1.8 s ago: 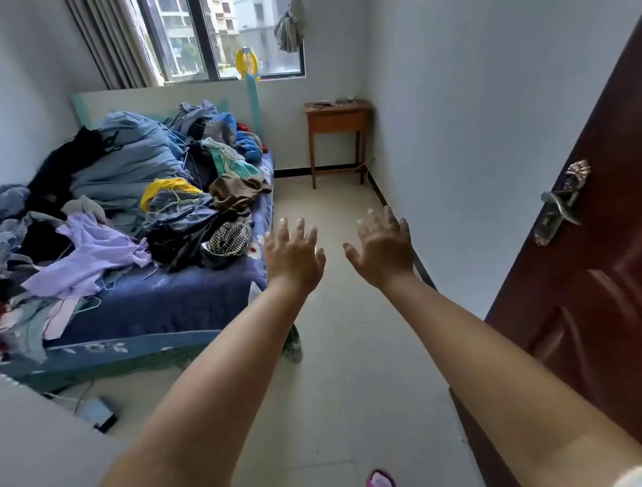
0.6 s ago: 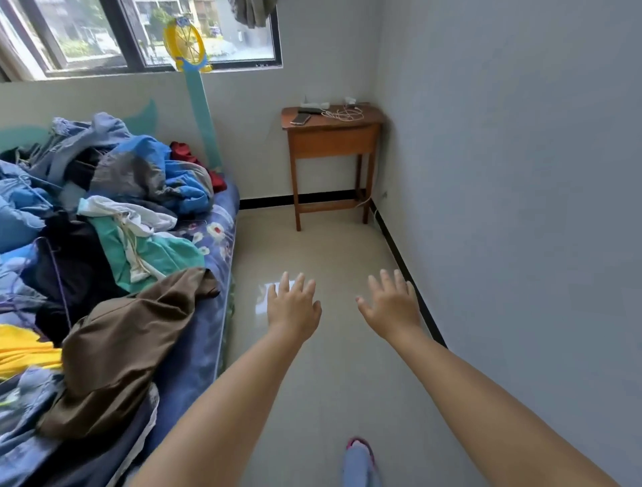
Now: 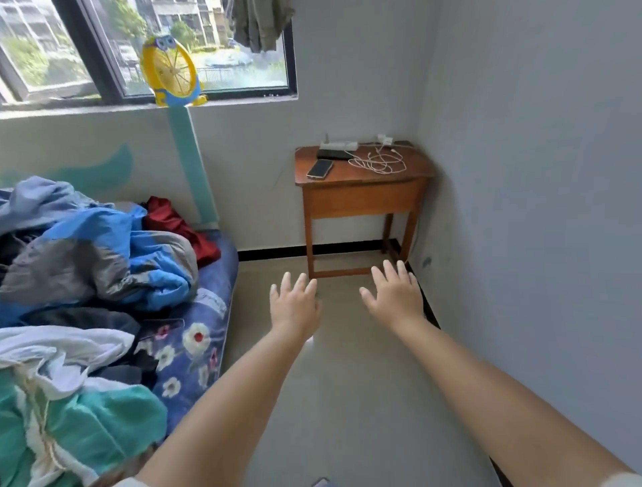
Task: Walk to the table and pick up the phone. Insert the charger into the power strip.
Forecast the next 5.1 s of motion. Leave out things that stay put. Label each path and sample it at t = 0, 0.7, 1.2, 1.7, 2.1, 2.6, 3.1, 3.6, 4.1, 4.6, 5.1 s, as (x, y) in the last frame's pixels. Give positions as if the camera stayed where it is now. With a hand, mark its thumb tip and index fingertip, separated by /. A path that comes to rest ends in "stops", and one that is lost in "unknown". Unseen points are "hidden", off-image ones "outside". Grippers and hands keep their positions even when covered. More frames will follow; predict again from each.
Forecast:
phone in clear case: (320, 169) (320, 169) (320, 169) (320, 169) (321, 160) (319, 149) (320, 138) stops
white charger with thick cable: (387, 142) (387, 142) (387, 142) (387, 142) (387, 142) (387, 142) (384, 134) (376, 124) (383, 140) (351, 128) (335, 131)
left hand: (317, 298)/(313, 273) (320, 172)/(317, 166) (324, 161)/(322, 159) (333, 162)/(327, 160) (331, 165)/(318, 160) (327, 164)/(314, 158) (334, 156)/(326, 152) (338, 148)/(331, 145) (343, 154)/(336, 151) (331, 152)/(326, 148) (326, 156)/(317, 156)
right hand: (363, 287)/(375, 266) (353, 169)/(359, 163) (349, 154)/(354, 151) (346, 158)/(347, 153) (342, 161)/(342, 154) (350, 160)/(347, 156) (350, 156)/(346, 155) (365, 142)/(363, 145) (383, 144)/(380, 146) (352, 135)/(351, 130) (336, 136)/(334, 133)

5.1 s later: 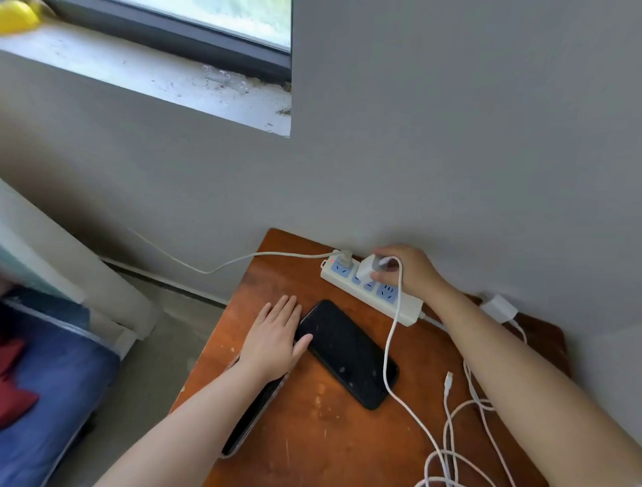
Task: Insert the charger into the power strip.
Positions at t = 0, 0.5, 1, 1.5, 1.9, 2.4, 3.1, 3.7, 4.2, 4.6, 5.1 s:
white charger with thick cable: (369, 268) (365, 268) (362, 271) (367, 269) (361, 267) (361, 269) (367, 274) (363, 268) (364, 267) (366, 270) (382, 281)
left hand: (312, 328)/(299, 296) (312, 327)/(300, 295) (312, 326)/(300, 294) (312, 327)/(299, 295) (311, 327)/(299, 296) (312, 328)/(301, 297) (347, 290)/(354, 255) (364, 263)/(366, 252) (355, 263)/(366, 248) (355, 262)/(368, 247) (387, 353)/(402, 335)
right hand: (370, 275)/(371, 250) (373, 271)/(373, 256) (371, 275)/(377, 263) (376, 275)/(375, 253) (363, 271)/(363, 270) (365, 276)/(361, 273) (404, 373)/(400, 357) (389, 322)/(402, 291) (393, 323)/(404, 289) (395, 328)/(403, 291) (436, 425)/(439, 400)

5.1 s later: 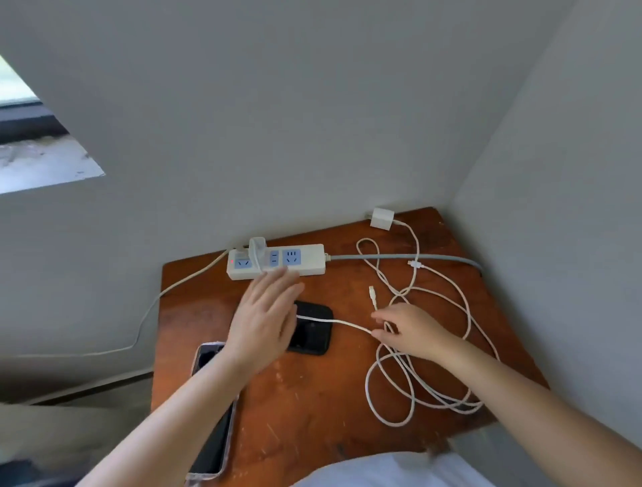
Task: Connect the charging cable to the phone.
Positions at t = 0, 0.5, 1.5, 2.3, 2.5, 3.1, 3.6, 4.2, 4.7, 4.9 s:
phone in clear case: (213, 410) (213, 410) (213, 410) (213, 410) (213, 410) (213, 410) (207, 410) (225, 393) (218, 406) (217, 404)
white charger with thick cable: (258, 249) (259, 253) (255, 249) (273, 254) (266, 253) (259, 255) (245, 261) (243, 261) (235, 266) (228, 276)
left hand: (292, 302)/(300, 281) (344, 324)/(319, 338) (333, 289)/(342, 276) (416, 360)/(415, 383) (370, 336)/(361, 347) (329, 350)/(329, 329) (183, 448)/(231, 401) (257, 417)/(248, 349) (244, 442)/(207, 375) (244, 445)/(205, 382)
right hand: (371, 331)/(368, 313) (393, 349)/(389, 355) (366, 371)/(366, 352) (439, 339)/(437, 343) (472, 336)/(488, 345) (367, 287)/(379, 246) (275, 394)/(273, 385) (309, 323)/(297, 320) (285, 382)/(274, 375) (277, 376)/(267, 371)

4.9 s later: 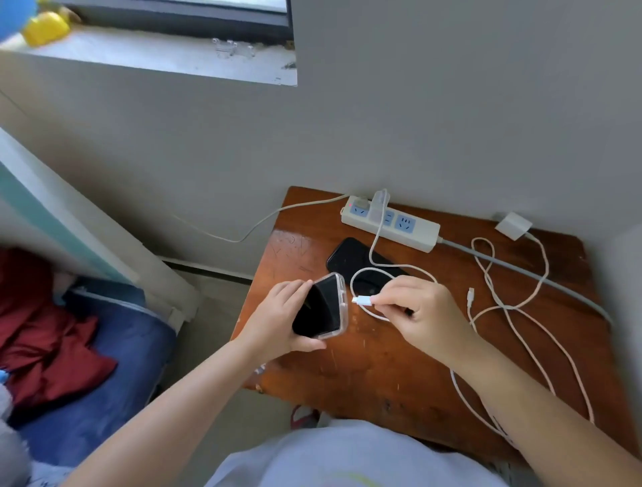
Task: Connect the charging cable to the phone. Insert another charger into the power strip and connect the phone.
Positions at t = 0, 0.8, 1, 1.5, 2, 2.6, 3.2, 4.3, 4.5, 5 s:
phone in clear case: (309, 310) (319, 321) (324, 325) (286, 317) (292, 307) (287, 302) (285, 307) stops
white charger with thin cable: (514, 226) (514, 226) (514, 226) (514, 226) (514, 226) (514, 226) (514, 226) (514, 226) (514, 226) (483, 240)
left hand: (315, 354)/(302, 291) (325, 365)/(315, 305) (327, 366)/(317, 305) (279, 343)/(318, 299) (298, 316)/(324, 295) (308, 316)/(293, 282) (313, 312)/(289, 283) (394, 298)/(396, 270) (393, 299)/(395, 271) (391, 302)/(388, 285)
right hand: (375, 311)/(370, 302) (372, 315)/(366, 310) (371, 323)/(368, 320) (387, 317)/(380, 310) (379, 324)/(378, 323) (366, 329)/(359, 326) (395, 302)/(390, 294) (443, 303)/(431, 294) (492, 249)/(500, 231) (473, 244)/(482, 231)

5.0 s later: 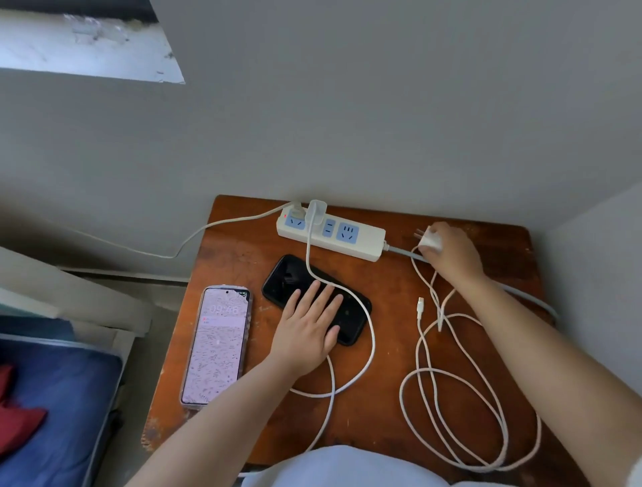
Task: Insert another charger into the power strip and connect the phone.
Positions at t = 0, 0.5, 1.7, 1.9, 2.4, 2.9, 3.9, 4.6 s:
white charger with thin cable: (431, 240) (365, 231) (351, 218) stops
left hand: (336, 326)/(334, 303) (314, 315)/(305, 282) (313, 327)/(296, 288) (313, 327)/(296, 288) (313, 328)/(296, 289) (312, 327)/(295, 288) (312, 329)/(299, 290) (315, 335)/(348, 290)
right hand: (421, 247)/(430, 231) (368, 243)/(360, 218) (356, 220)/(342, 199) (346, 210)/(345, 206) (354, 219)/(347, 215) (352, 224)/(346, 213) (412, 332)/(423, 299) (374, 326)/(378, 332)

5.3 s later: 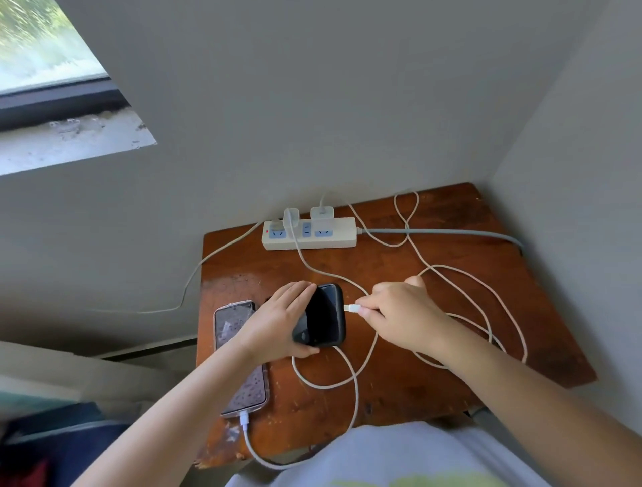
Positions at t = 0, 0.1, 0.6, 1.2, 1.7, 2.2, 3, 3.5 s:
black phone: (309, 316) (311, 318) (313, 313) (312, 317) (316, 318) (305, 313) (311, 332) (310, 332)
left hand: (320, 344)/(315, 279) (320, 345)/(317, 280) (324, 340)/(317, 278) (324, 343)/(319, 281) (331, 345)/(326, 282) (300, 331)/(338, 300) (307, 339)/(348, 336) (310, 340)/(285, 310)
right hand: (355, 295)/(349, 300) (354, 296)/(350, 301) (351, 298)/(350, 295) (370, 316)/(364, 313) (377, 321)/(371, 317) (365, 349)/(357, 342) (373, 333)/(363, 313) (377, 337)/(369, 318)

